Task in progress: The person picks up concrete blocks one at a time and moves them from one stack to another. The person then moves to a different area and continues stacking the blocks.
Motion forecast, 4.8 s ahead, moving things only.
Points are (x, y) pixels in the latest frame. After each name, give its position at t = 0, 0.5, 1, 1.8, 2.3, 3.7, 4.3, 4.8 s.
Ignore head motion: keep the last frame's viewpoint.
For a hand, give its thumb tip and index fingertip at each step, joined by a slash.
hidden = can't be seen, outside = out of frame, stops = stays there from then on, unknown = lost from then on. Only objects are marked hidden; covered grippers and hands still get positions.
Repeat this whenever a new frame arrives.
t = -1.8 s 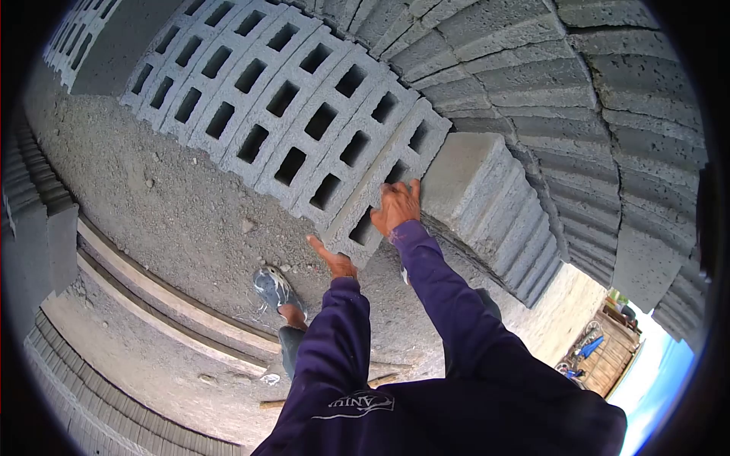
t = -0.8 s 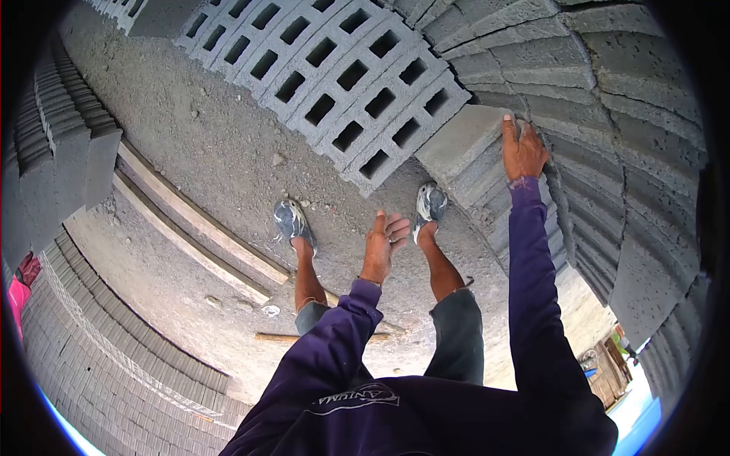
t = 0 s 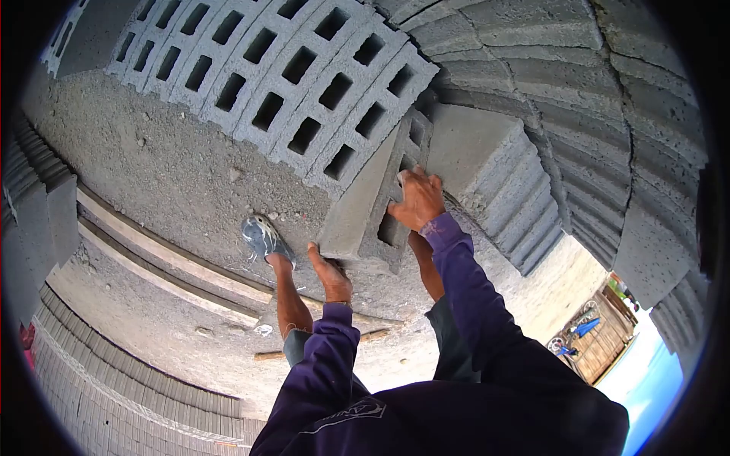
gray hollow concrete block: (386, 188) (380, 188) (410, 147) (406, 146) stops
gray hollow concrete block: (473, 150) (473, 150) (473, 150) (473, 150) (473, 161) (433, 189) (430, 166) (430, 169)
left hand: (310, 245)/(325, 235) (307, 247)/(322, 233) (319, 200)/(333, 187) (307, 188)/(317, 179) (355, 246)/(363, 237) (355, 234)/(370, 223) (350, 214)/(364, 205) (358, 268)/(374, 264)
right hand: (394, 205)/(404, 177) (380, 216)/(388, 193) (391, 176)/(400, 159) (412, 228)/(418, 208) (506, 137)/(520, 131) (420, 225)/(427, 204) (416, 195)/(423, 178) (533, 178)/(545, 169)

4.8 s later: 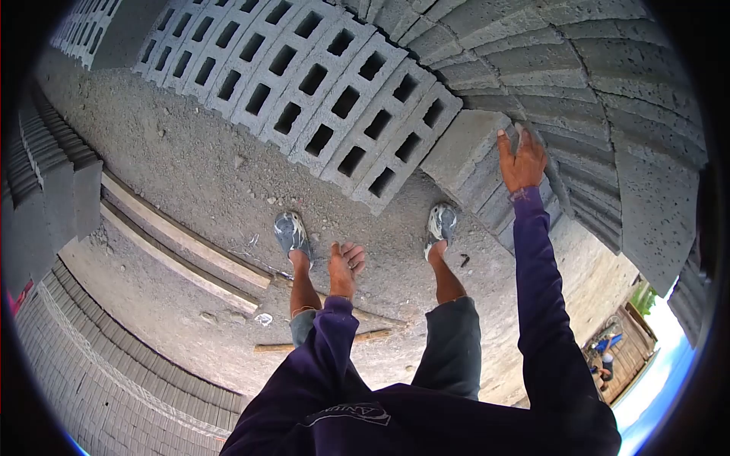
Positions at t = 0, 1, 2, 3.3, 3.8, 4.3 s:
gray hollow concrete block: (468, 152) (417, 205) (433, 180) (436, 166) stops
gray hollow concrete block: (489, 182) (489, 182) (489, 182) (500, 189) (486, 222) (443, 227)
left hand: (335, 241)/(355, 241) (349, 249)/(366, 242) (376, 234)/(360, 224) (413, 248)/(418, 245) (428, 246)/(430, 244) (378, 264)/(388, 259)
right hand: (498, 134)/(515, 127) (425, 219)/(435, 197) (421, 207)/(428, 192) (519, 158)/(532, 148) (489, 224)/(510, 207) (451, 246)/(461, 223)

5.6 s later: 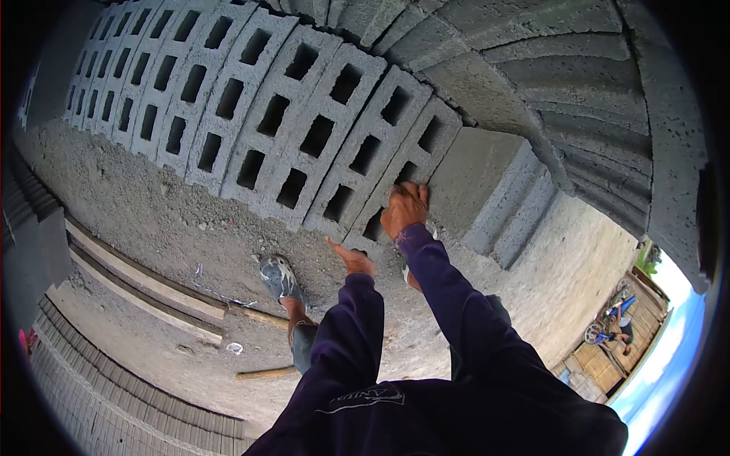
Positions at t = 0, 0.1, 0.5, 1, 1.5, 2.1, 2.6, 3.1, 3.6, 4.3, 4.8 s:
gray hollow concrete block: (479, 185) (479, 185) (479, 185) (479, 185) (483, 192) (418, 251) (416, 251) (409, 253) (437, 199) stops
gray hollow concrete block: (522, 219) (522, 219) (522, 219) (522, 219) (522, 219) (522, 219) (522, 219) (522, 219) (522, 219) (510, 213) (483, 258)
left hand: (328, 238)/(346, 234) (323, 243)/(337, 237) (319, 237)/(334, 218) (314, 283)/(329, 278) (433, 272)/(441, 256) (355, 302)/(371, 292) (359, 307)/(361, 294) (346, 315)/(351, 300) (360, 260)/(372, 246) (395, 297)/(410, 290) (416, 309)/(423, 294)
right hand: (390, 209)/(395, 194) (389, 206)/(394, 191) (389, 207)/(393, 194) (514, 201)/(527, 181) (512, 164)/(530, 147) (442, 271)/(449, 244) (422, 277)/(430, 247) (409, 287)/(414, 263) (422, 235)/(428, 217) (542, 198)/(556, 181) (514, 287)/(517, 263)

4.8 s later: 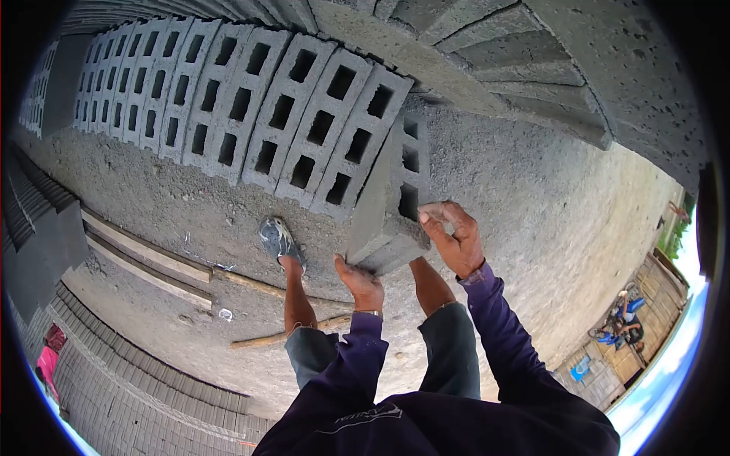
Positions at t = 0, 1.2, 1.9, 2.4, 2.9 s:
gray hollow concrete block: (394, 194) (387, 234) (398, 163) (393, 160) (383, 174)
left hand: (336, 254)/(354, 242) (326, 290)/(343, 279) (331, 220)/(349, 207) (331, 223)/(348, 207) (258, 273)/(274, 274)
right hand: (419, 221)/(431, 196) (379, 269)/(386, 253) (386, 197)/(389, 179) (381, 195)/(386, 176) (456, 258)/(468, 243)

